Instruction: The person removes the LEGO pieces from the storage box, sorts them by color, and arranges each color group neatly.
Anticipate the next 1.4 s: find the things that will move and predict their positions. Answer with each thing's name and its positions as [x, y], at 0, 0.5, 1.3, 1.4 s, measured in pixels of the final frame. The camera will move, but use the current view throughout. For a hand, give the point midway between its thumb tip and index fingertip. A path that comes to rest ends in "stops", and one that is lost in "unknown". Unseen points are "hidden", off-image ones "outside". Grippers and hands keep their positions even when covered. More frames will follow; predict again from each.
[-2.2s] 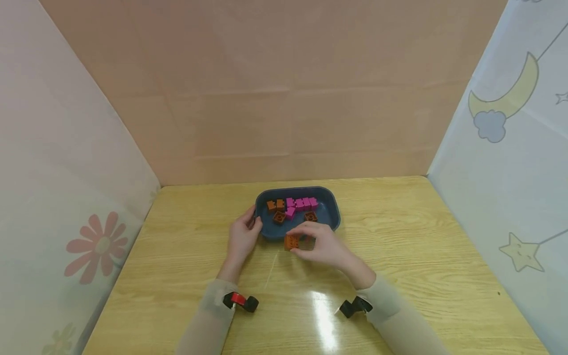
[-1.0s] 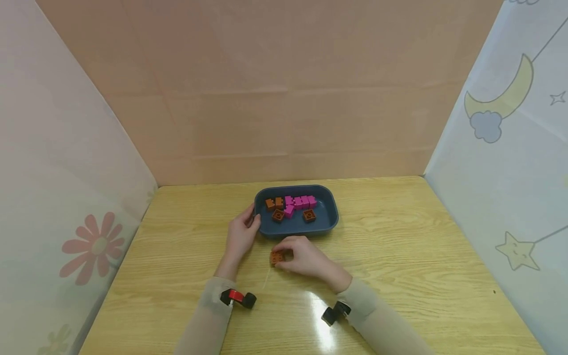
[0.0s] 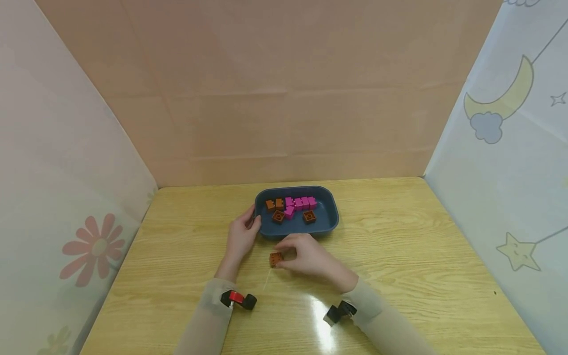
right hand: [279, 261] [303, 225] [308, 215] [309, 216]

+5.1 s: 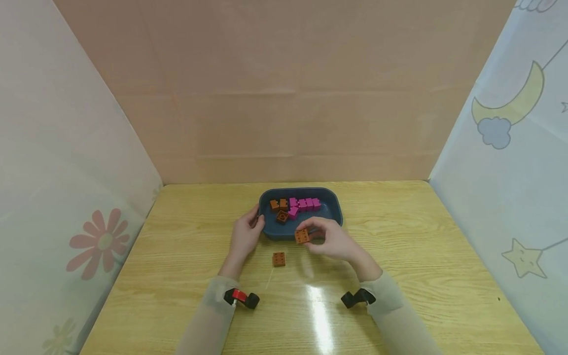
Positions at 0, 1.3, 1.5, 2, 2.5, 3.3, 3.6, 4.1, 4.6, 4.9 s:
brown square LEGO brick: [302, 236] [294, 258] stops
right hand: [305, 241] [299, 262] [298, 262] [296, 261] [300, 260] [295, 218] [287, 217] [282, 217] stops

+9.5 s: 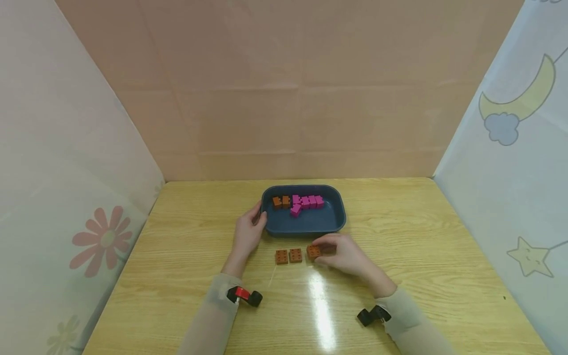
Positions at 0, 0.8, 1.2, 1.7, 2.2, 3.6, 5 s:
right hand: [318, 256] [315, 257] [313, 258] [313, 258] [320, 252] [308, 226] [289, 199]

